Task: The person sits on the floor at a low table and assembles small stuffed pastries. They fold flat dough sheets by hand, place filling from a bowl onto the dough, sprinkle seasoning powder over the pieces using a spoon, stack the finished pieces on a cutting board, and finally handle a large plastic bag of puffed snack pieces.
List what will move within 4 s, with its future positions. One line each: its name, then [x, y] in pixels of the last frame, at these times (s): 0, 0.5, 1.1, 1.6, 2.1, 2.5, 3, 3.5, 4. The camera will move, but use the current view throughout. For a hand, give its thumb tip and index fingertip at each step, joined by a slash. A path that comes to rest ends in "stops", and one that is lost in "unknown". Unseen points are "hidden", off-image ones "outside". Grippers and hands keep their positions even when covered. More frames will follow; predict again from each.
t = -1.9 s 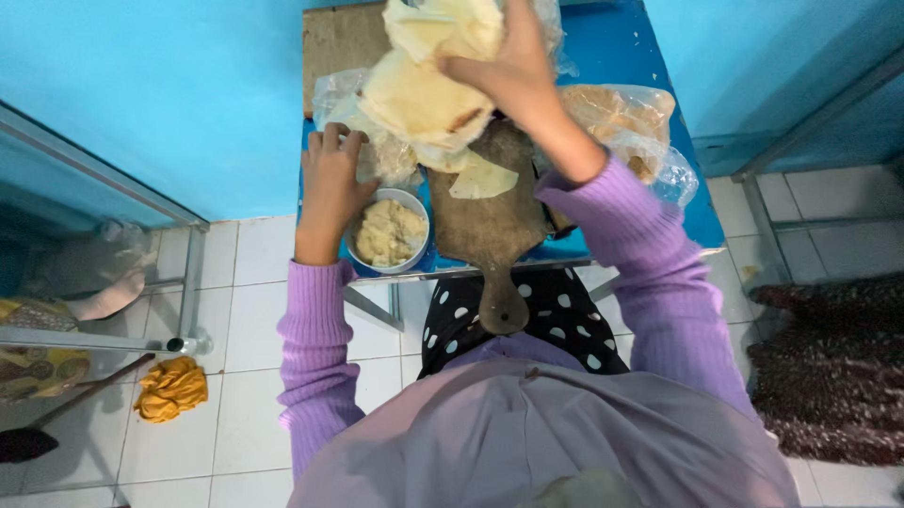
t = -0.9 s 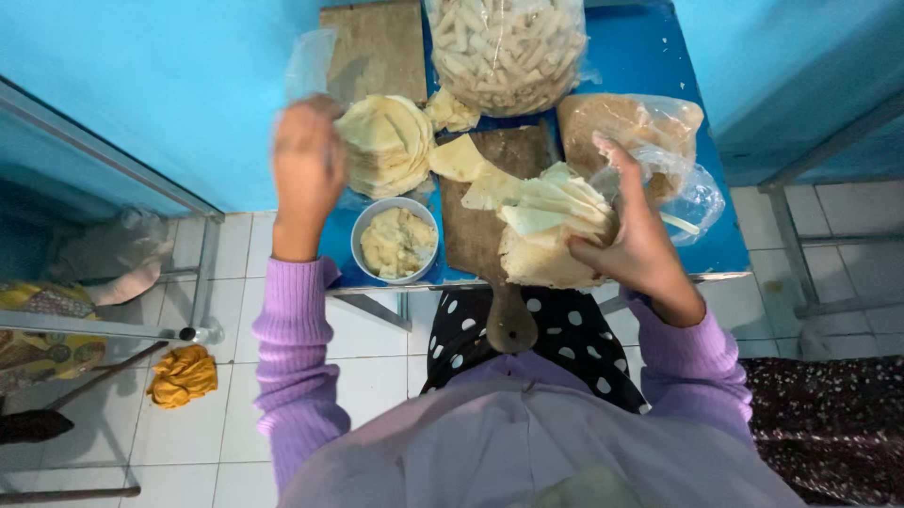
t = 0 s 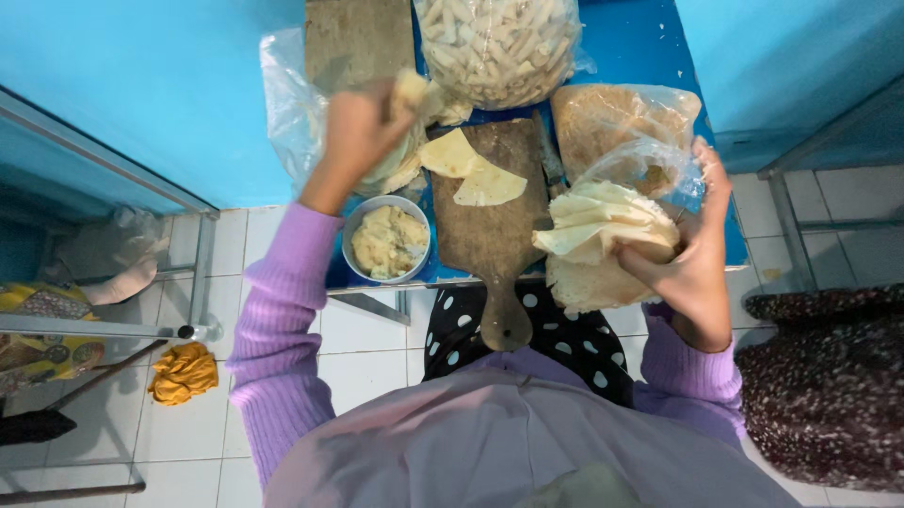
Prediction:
stack of round dough sheets: [607, 243] [605, 221] [385, 114] [348, 137] [328, 129] [335, 126] [326, 127] [330, 126] [359, 142]
clear plastic dough bag: [292, 106] [325, 96] [267, 103] [292, 111] [289, 94] [289, 102] [289, 103] [289, 102] [315, 90]
left hand: [408, 113]/[394, 104] [409, 169]/[396, 120] [220, 128]/[215, 129] [255, 139]/[254, 141] [242, 132]/[243, 137] [231, 141]/[233, 143] [232, 142]/[235, 144] [227, 141]/[231, 144] [273, 122]/[270, 126]
right hand: [616, 251]/[699, 150] [615, 224]/[700, 110] [384, 95]/outside [383, 96]/[391, 9] [350, 163]/[303, 91] [353, 178]/[284, 111] [366, 170]/[279, 131] [350, 142]/[280, 138] [409, 157]/[357, 106]

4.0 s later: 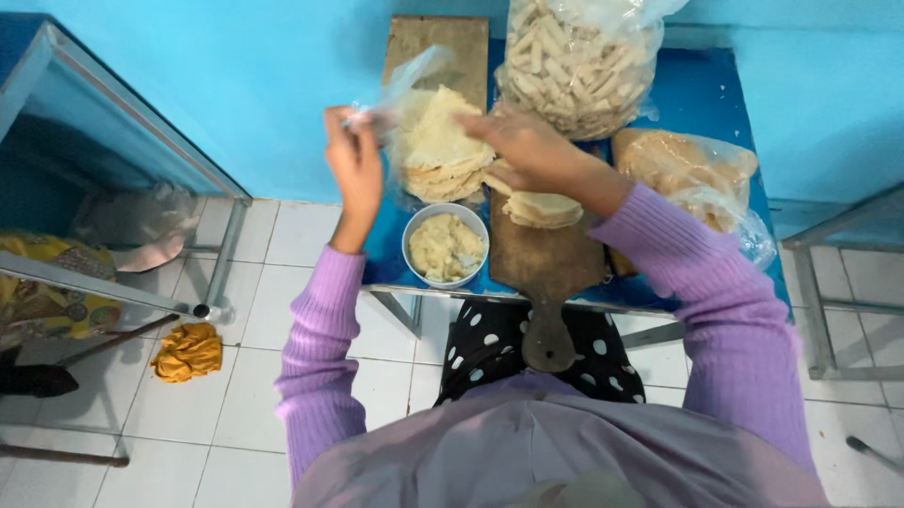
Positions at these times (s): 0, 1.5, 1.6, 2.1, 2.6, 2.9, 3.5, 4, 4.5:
clear plastic dough bag: [404, 93] [423, 139] [425, 142] [439, 149] stops
thick stack of dough wedges: [542, 209] [468, 96] [440, 116] [450, 130] stops
thin stack of dough wedges: [515, 175] [515, 175] [515, 175] [504, 180] [546, 171] [543, 235] [551, 259] [549, 265] [541, 274]
left hand: [366, 115]/[361, 118] [489, 215]/[479, 179] [492, 220]/[477, 182] [497, 230]/[482, 206] [516, 264]/[525, 256] [541, 251]/[535, 235] [549, 280]/[548, 261] [554, 287]/[549, 264] [533, 279]/[534, 268]
right hand: [487, 167]/[455, 112] [467, 108]/[491, 25] [427, 124]/[449, 43] [507, 198]/[502, 145] [552, 178]/[576, 114] [556, 270]/[595, 212] [558, 279]/[581, 233] [561, 276]/[580, 233] [556, 283]/[576, 234]

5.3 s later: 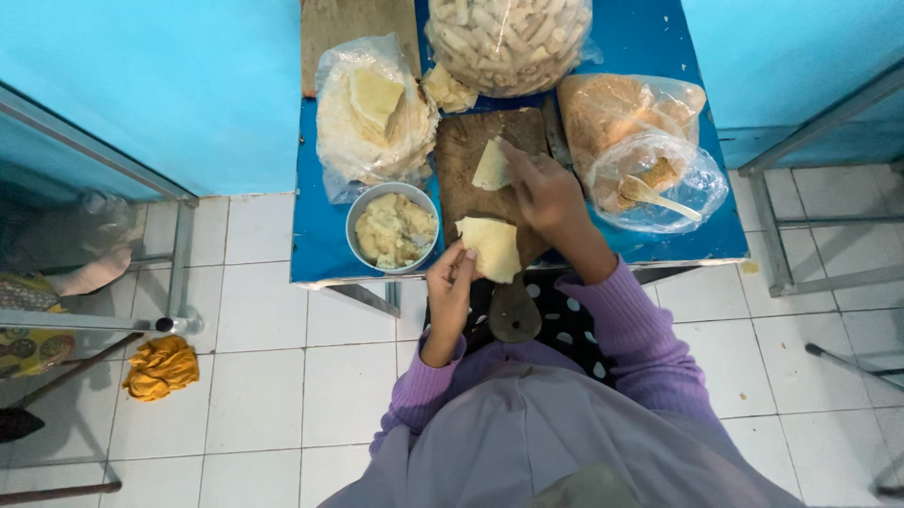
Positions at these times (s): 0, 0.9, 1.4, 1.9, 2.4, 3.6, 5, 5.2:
left hand: [472, 252]/[480, 238] [469, 255]/[461, 263] [473, 256]/[460, 271] [466, 254]/[472, 251] [495, 262]/[492, 253] [478, 261]/[471, 259] [492, 268]/[481, 262] [482, 263]/[478, 257]
right hand: [512, 183]/[502, 138] [543, 168]/[551, 130] [512, 186]/[505, 151] [510, 229]/[514, 196] [500, 274]/[520, 236] [524, 190]/[510, 163] [512, 267]/[510, 228] [536, 212]/[541, 173]

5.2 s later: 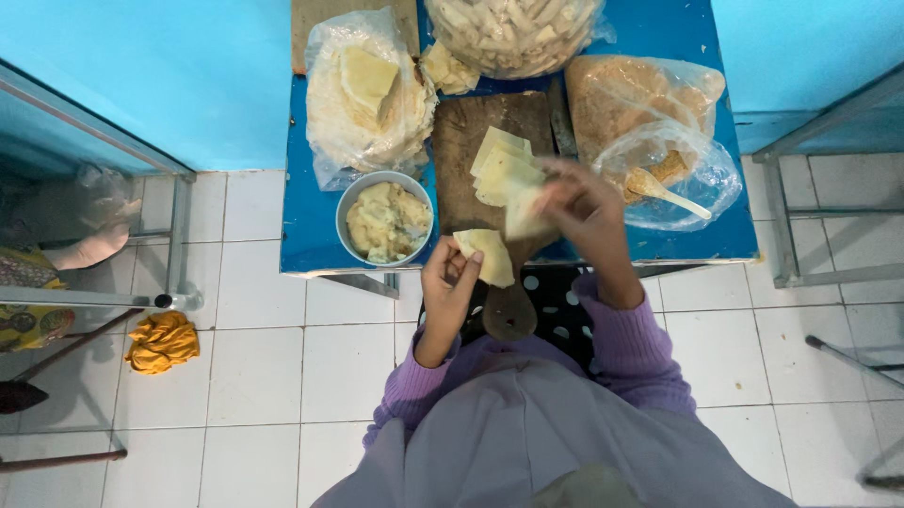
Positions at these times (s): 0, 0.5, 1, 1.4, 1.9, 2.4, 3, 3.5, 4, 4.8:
thin stack of dough wedges: [486, 255] [480, 253] [475, 247] [481, 257] [474, 253] [485, 237] [481, 256] [475, 252] [496, 267] [522, 245]
left hand: [479, 256]/[475, 249] [469, 252]/[468, 247] [487, 262]/[477, 254] [471, 254]/[469, 242] [463, 253]/[461, 244] [490, 262]/[486, 249] [473, 257]/[460, 259] [468, 258]/[457, 259] [488, 272]/[472, 232] [506, 246]/[488, 236]
right hand: [538, 204]/[544, 163] [528, 207]/[514, 182] [494, 268]/[498, 227] [558, 179]/[581, 138] [533, 225]/[520, 198] [510, 258]/[514, 225] [566, 172]/[570, 134] [541, 252]/[519, 234] [524, 198]/[510, 167] [537, 239]/[549, 188]

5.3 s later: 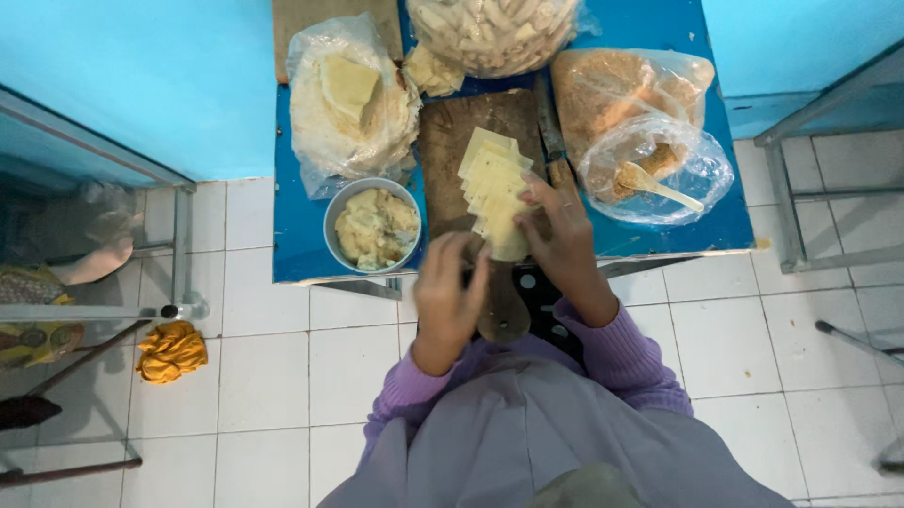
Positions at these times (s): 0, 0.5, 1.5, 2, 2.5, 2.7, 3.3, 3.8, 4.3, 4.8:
thin stack of dough wedges: [506, 233] [505, 190] [505, 190] [505, 190] [505, 190] [504, 217] [510, 203] stops
bowl of pale filling: [371, 226] [387, 229] [400, 236] [399, 236] [396, 229] [380, 223] stops
left hand: [481, 253]/[464, 235] [428, 252]/[326, 219] [433, 260]/[389, 248] [433, 259]/[388, 248] [434, 256]/[360, 238] [422, 253]/[333, 223] [508, 270]/[508, 236] [510, 271]/[509, 239] [511, 269]/[508, 241] [510, 264]/[507, 241]
right hand: [518, 218]/[529, 175] [477, 256]/[445, 228] [445, 247]/[422, 230] [455, 249]/[423, 241] [478, 230]/[448, 233] [530, 207]/[497, 199] [544, 232]/[514, 215] [545, 220]/[532, 189] [563, 215]/[511, 206] [543, 203]/[516, 178]

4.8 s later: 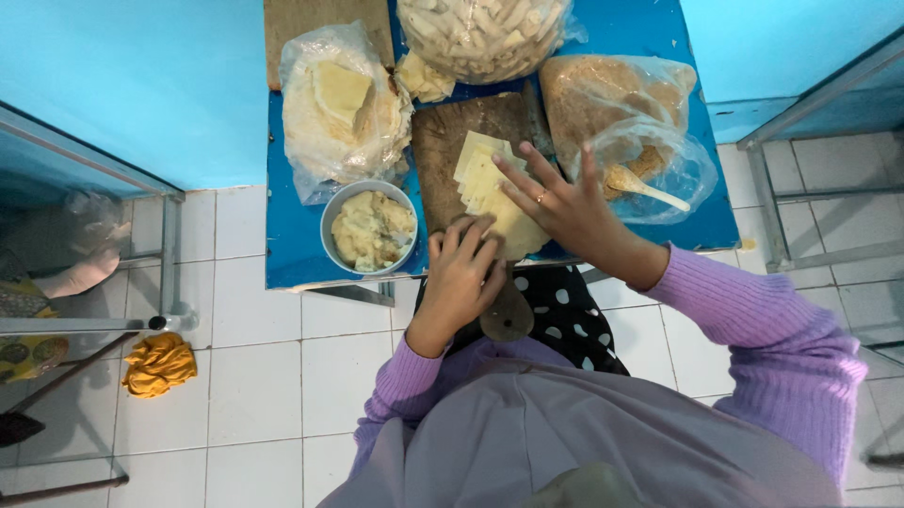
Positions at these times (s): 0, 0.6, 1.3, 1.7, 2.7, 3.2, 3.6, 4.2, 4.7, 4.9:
right hand: [533, 206]/[506, 181] [552, 198]/[516, 182] [541, 173]/[504, 169] [536, 170]/[494, 166] [544, 175]/[518, 164] [524, 166]/[496, 154] [528, 166]/[492, 159] [435, 244]/[422, 234] [449, 213]/[431, 206] [522, 157]/[471, 142]

